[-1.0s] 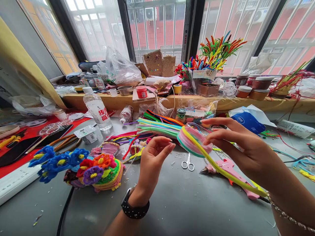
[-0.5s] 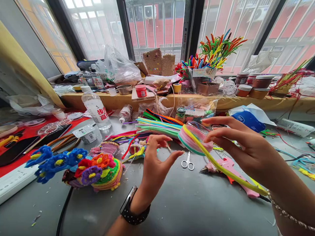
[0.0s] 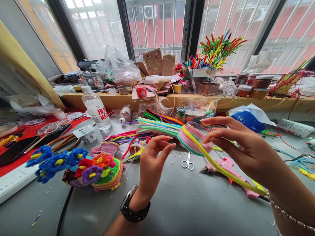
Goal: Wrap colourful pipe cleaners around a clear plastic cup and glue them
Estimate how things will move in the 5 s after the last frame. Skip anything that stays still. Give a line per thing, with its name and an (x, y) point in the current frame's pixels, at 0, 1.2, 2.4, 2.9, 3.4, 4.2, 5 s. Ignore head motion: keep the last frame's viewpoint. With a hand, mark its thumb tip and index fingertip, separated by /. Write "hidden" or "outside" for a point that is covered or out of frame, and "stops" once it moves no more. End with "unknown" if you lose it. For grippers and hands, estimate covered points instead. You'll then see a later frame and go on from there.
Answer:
clear plastic cup wrapped in pipe cleaners: (194, 139) (194, 139) (184, 155) (178, 146) (178, 147) (176, 150) (173, 147)
yellow pipe cleaner: (217, 167) (216, 167) (208, 184) (188, 158) (189, 160) (185, 163) (192, 156)
left hand: (173, 144)/(171, 142) (173, 144)/(172, 141) (169, 149)/(191, 143) (184, 157)/(174, 130) (174, 150)/(173, 130) (169, 150)/(174, 132) (158, 141)/(176, 134)
right hand: (212, 141)/(204, 146) (211, 140)/(204, 144) (207, 152)/(199, 160) (195, 155)/(191, 159) (196, 157)/(190, 161) (193, 156)/(185, 162) (195, 156)/(196, 157)

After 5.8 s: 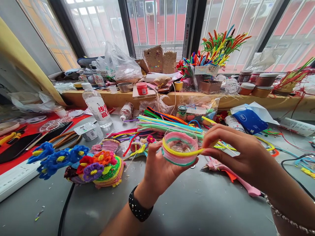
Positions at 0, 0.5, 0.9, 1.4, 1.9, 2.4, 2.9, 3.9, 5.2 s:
clear plastic cup wrapped in pipe cleaners: (180, 148) (182, 153) (184, 154) (188, 158) (189, 179) (187, 207) (204, 209) (198, 171) (193, 182)
yellow pipe cleaner: (199, 151) (202, 156) (205, 156) (209, 159) (219, 176) (232, 195) (216, 164) (185, 138) (188, 138)
left hand: (164, 139)/(183, 135) (165, 143)/(186, 139) (166, 142)/(196, 143) (167, 144)/(201, 147) (165, 156)/(213, 162) (176, 167)/(240, 208) (192, 194)/(229, 185) (204, 184)/(205, 155) (197, 181)/(203, 166)
right hand: (201, 151)/(205, 152) (203, 155)/(204, 146) (205, 154)/(212, 154) (204, 154)/(213, 155) (217, 162)/(217, 159) (200, 151)/(195, 156) (198, 149)/(194, 142) (195, 146)/(191, 150) (199, 153)/(198, 156)

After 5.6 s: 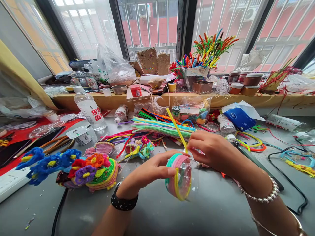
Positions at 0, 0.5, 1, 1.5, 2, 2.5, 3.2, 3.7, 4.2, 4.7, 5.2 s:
clear plastic cup wrapped in pipe cleaners: (182, 177) (180, 173) (184, 179) (182, 168) (170, 147) (167, 143) (170, 144) (169, 146) (165, 142) (159, 138) (153, 136)
yellow pipe cleaner: (181, 136) (182, 138) (183, 138) (175, 135) (154, 125) (150, 129) (174, 146) (175, 143) (186, 146) (178, 137) (170, 130)
left hand: (181, 174)/(190, 159) (176, 168)/(187, 160) (179, 173)/(192, 159) (178, 164)/(188, 149) (170, 145)/(170, 134) (161, 139)/(165, 131) (166, 141)/(169, 132) (176, 150)/(175, 136) (155, 135)/(169, 132) (152, 131)/(161, 128) (142, 130)/(154, 126)
right hand: (191, 149)/(190, 153) (192, 146)/(190, 150) (202, 134)/(200, 136) (201, 129)/(210, 138) (195, 136)/(194, 138) (191, 128)/(199, 138) (184, 141)/(184, 147) (179, 144)/(180, 151) (190, 151)/(192, 145) (203, 135)/(197, 134) (219, 147)/(218, 150)

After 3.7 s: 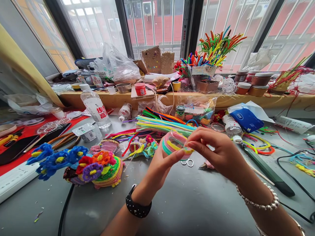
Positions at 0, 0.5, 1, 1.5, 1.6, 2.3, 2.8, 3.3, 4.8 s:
clear plastic cup wrapped in pipe cleaners: (176, 145) (173, 141) (165, 137) (158, 135) (160, 134) (155, 133) (159, 132) (168, 135) (192, 153)
yellow pipe cleaner: (183, 143) (194, 146) (184, 136) (176, 129) (178, 129) (188, 114) (177, 121) (186, 129) (246, 166)
pink hot glue gun: (211, 165) (211, 165) (211, 165) (211, 165) (211, 165) (211, 165) (230, 164) (234, 153) (255, 153)
left hand: (184, 150)/(182, 135) (163, 134)/(176, 131) (158, 130)/(167, 126) (148, 128)/(159, 125) (148, 128)/(161, 125) (138, 127)/(162, 123) (146, 128)/(160, 122) (155, 129)/(169, 125) (190, 168)/(185, 133)
right hand: (187, 143)/(188, 151) (201, 151)/(201, 145) (213, 135)/(206, 134) (226, 148)/(225, 151) (230, 149)/(229, 153) (228, 153)/(233, 163) (223, 164)/(232, 164) (228, 160)/(234, 161) (232, 162)/(252, 159)

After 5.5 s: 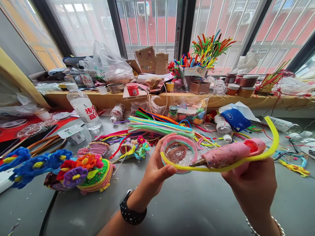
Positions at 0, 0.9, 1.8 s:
pink hot glue gun: (231, 154) (235, 155) (238, 154)
right hand: (220, 162)/(242, 159) (222, 162)/(248, 167) (223, 162)/(244, 177)

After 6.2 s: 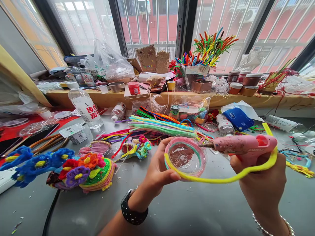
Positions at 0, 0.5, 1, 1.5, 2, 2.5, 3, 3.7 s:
clear plastic cup wrapped in pipe cleaners: (186, 158) (185, 159) (186, 160) (187, 161) (189, 164) (191, 165) (193, 167) (195, 168)
yellow pipe cleaner: (230, 180) (229, 182) (229, 183) (229, 185) (231, 190) (232, 192) stops
pink hot glue gun: (244, 145) (244, 145) (244, 144) (243, 144) (242, 144) (240, 143) (240, 144) (237, 142)
left hand: (178, 177)/(178, 141) (179, 178)/(179, 141) (178, 178)/(178, 142) (179, 179)/(178, 143) (182, 182)/(182, 145) (183, 184)/(184, 145) (185, 187)/(186, 147) (189, 188)/(188, 149)

